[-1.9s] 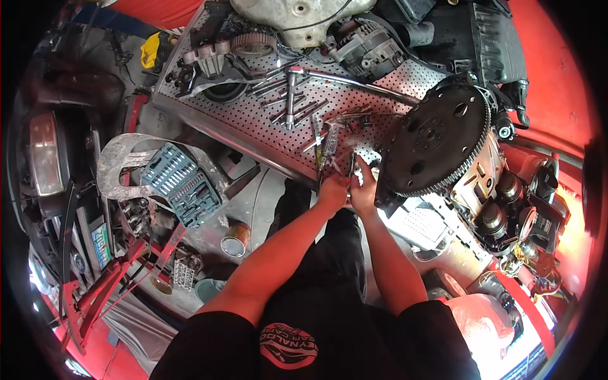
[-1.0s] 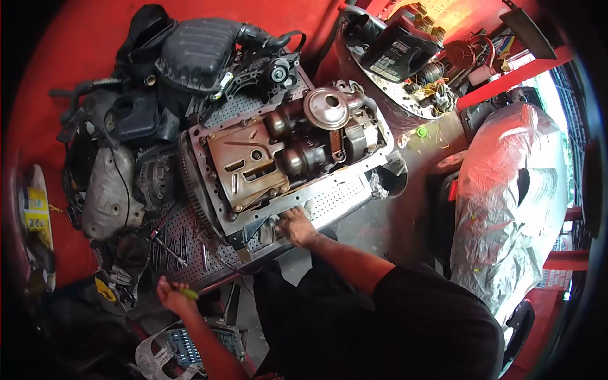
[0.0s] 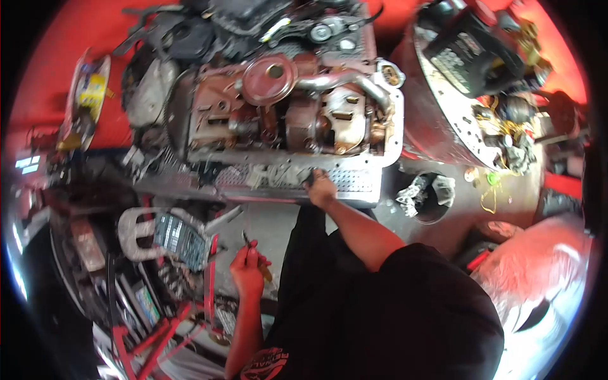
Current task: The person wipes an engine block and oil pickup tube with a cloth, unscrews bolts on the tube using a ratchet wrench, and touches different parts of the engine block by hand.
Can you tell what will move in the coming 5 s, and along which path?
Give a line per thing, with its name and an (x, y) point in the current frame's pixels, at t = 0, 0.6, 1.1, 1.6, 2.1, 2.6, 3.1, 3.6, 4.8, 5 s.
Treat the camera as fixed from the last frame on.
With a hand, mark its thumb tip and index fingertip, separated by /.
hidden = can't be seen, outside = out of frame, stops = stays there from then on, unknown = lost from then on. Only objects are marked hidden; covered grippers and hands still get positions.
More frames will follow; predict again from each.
thin scraper blade with yellow-green handle: (249, 245) (309, 217) (412, 145) (410, 129) (413, 126) (419, 163) (344, 237) (321, 238) (331, 249) (319, 261)
stained white cloth rag: (411, 196) (411, 196) (411, 196) (411, 196) (411, 196) (411, 196) (408, 194) (418, 188) (399, 117) (407, 91)
left hand: (254, 249)/(257, 242) (307, 226)/(302, 213) (396, 158)/(387, 145) (391, 145)/(383, 136) (392, 144)/(387, 141) (390, 179)/(378, 171) (334, 243)/(329, 233) (321, 246)/(317, 238) (339, 251)/(331, 242) (324, 261)/(317, 253)
right hand: (304, 185)/(314, 172) (329, 204)/(330, 192) (403, 177)/(400, 172) (408, 174)/(404, 172) (413, 170)/(408, 169) (406, 194)/(402, 193) (403, 204)/(417, 200) (412, 195)/(418, 192) (399, 93)/(395, 99) (427, 88)/(431, 87)

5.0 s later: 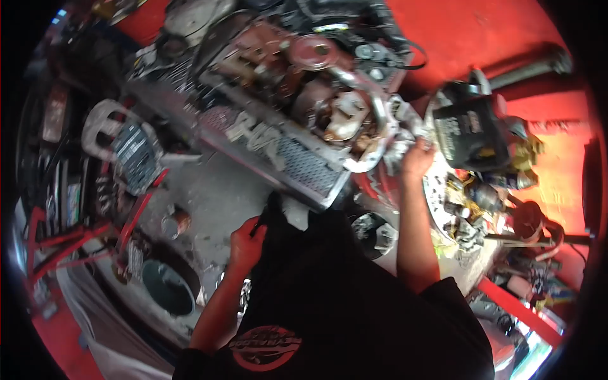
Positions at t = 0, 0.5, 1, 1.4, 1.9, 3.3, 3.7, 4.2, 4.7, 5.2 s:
thin scraper blade with yellow-green handle: (257, 225) (257, 228) (260, 230) (249, 225) (297, 196) (301, 201) (298, 204) (294, 209) (309, 199) (308, 209)
stained white cloth rag: (403, 133) (387, 147) (379, 152) (378, 165) (399, 199) (407, 125) (404, 122) (416, 121) (410, 147) (389, 124)
left hand: (261, 228)/(258, 219) (264, 233)/(262, 225) (266, 235)/(265, 227) (253, 231)/(253, 223) (295, 206)/(296, 195) (303, 206)/(300, 197) (300, 211)/(295, 202) (297, 212)/(294, 203) (313, 211)/(307, 198) (311, 221)/(306, 207)
right hand: (420, 136)/(424, 138) (398, 128)/(400, 123) (386, 136)/(387, 124) (382, 147)/(377, 139) (437, 195)/(422, 189) (390, 151)/(375, 144) (393, 150)/(378, 143) (401, 143)/(385, 136) (428, 128)/(426, 128) (389, 132)/(390, 122)

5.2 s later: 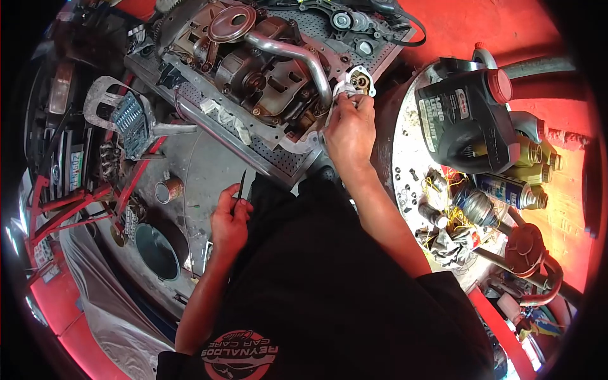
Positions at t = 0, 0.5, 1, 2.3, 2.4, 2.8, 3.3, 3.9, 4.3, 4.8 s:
thin scraper blade with yellow-green handle: (240, 188) (243, 168) hidden (194, 192) (201, 187) (271, 142) (294, 129) hidden hidden hidden
stained white cloth rag: (342, 99) (361, 154) (344, 180) (311, 207) (346, 222) (372, 121) (374, 113) (373, 123) (379, 125) (380, 124)
left hand: (241, 201)/(239, 186) (246, 183)/(245, 171) (331, 165)/(333, 155) (194, 202)/(199, 195) (196, 196)/(199, 187) (262, 167)/(263, 151) (284, 148)/(286, 131) (292, 147)/(291, 128) (286, 138)/(289, 123) (287, 137)/(291, 122)
right hand: (337, 107)/(340, 95) (371, 136)/(364, 132) (363, 154)/(350, 147) (325, 176)/(328, 168) (358, 189)/(368, 178) (376, 103)/(378, 82) (372, 98)/(369, 83) (372, 108)/(368, 93) (379, 108)/(378, 96) (381, 105)/(379, 96)

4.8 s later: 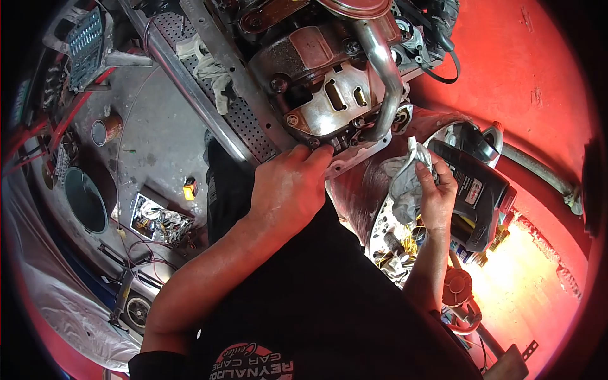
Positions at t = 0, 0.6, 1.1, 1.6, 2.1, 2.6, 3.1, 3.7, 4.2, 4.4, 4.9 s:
thin scraper blade with yellow-green handle: hidden (351, 195) (234, 215) (192, 217) (192, 212) (193, 210) hidden hidden hidden hidden hidden
stained white cloth rag: (407, 180) (380, 206) (387, 166) (352, 158) (356, 152) (345, 160) (313, 266) (361, 212) (374, 202) (385, 195) (386, 148)
left hand: (316, 165)/(328, 148) (327, 215)/(343, 197) (215, 226)/(222, 217) (179, 231)/(181, 222) (181, 226)/(182, 217) (183, 224)/(185, 215) (211, 214)/(211, 203) (318, 171)/(331, 149) (317, 168)/(329, 147) (319, 176)/(329, 148) (314, 175)/(321, 155)
right hand: (418, 165)/(418, 152) (410, 191)/(396, 176) (386, 192)/(381, 165) (356, 159)/(356, 139) (361, 155)/(361, 128) (350, 153)/(350, 142) (331, 244)/(331, 239) (380, 196)/(376, 184) (395, 187)/(393, 174) (404, 184)/(403, 169) (389, 128)/(381, 114)

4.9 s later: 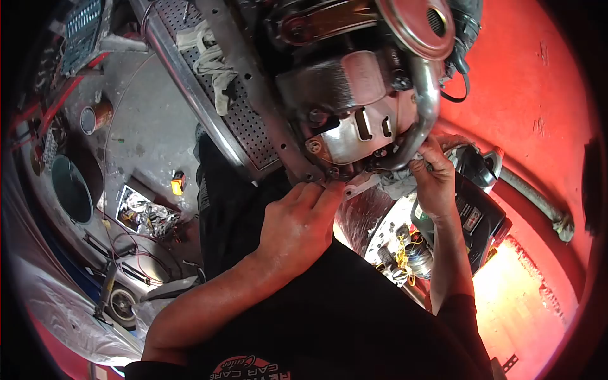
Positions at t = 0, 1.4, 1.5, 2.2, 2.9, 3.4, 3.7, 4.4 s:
thin scraper blade with yellow-green handle: hidden (279, 232) (285, 255) (356, 203) (306, 186) (266, 195) hidden hidden
stained white cloth rag: (401, 178) (339, 264) (332, 251) (439, 187) (421, 146) (429, 180) (425, 202) (429, 153)
left hand: (327, 202)/(338, 182) (251, 246)/(255, 237) (258, 258)/(263, 252) (344, 220)/(346, 211) (287, 210)/(287, 200) (238, 215)/(244, 200) (297, 218)/(317, 192) (326, 209)/(337, 180)
right hand: (406, 157)/(401, 143) (380, 255)/(374, 247) (381, 259)/(371, 244) (455, 202)/(438, 187) (404, 158)/(406, 141) (462, 186)/(460, 169) (446, 218)/(455, 201) (440, 173)/(441, 153)

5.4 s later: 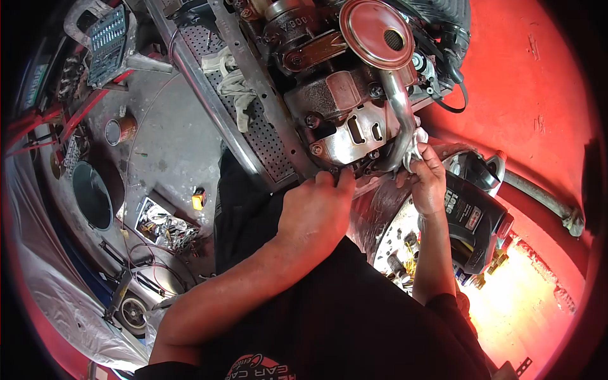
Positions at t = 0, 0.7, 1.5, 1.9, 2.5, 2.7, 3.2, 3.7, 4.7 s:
thin scraper blade with yellow-green handle: hidden (371, 178) (275, 246) hidden hidden hidden hidden hidden (244, 207)
stained white cloth rag: (414, 147) (413, 150) (364, 248) (306, 226) (351, 166) (360, 163) (360, 174) (369, 171) (344, 232)
left hand: (337, 201)/(341, 176) (344, 205)/(350, 184) (245, 251)/(259, 243) (286, 228)/(288, 224) (347, 199)/(355, 184) (356, 192)/(359, 184) (339, 189)/(343, 183) (352, 181)/(352, 177) (217, 219)/(227, 210)
right hand: (412, 163)/(405, 143) (413, 163)/(406, 148) (403, 278)/(411, 265) (334, 272)/(322, 269) (360, 222)/(364, 206) (367, 223)/(374, 204) (355, 224)/(361, 210) (357, 224)/(364, 209) (388, 260)/(389, 248)

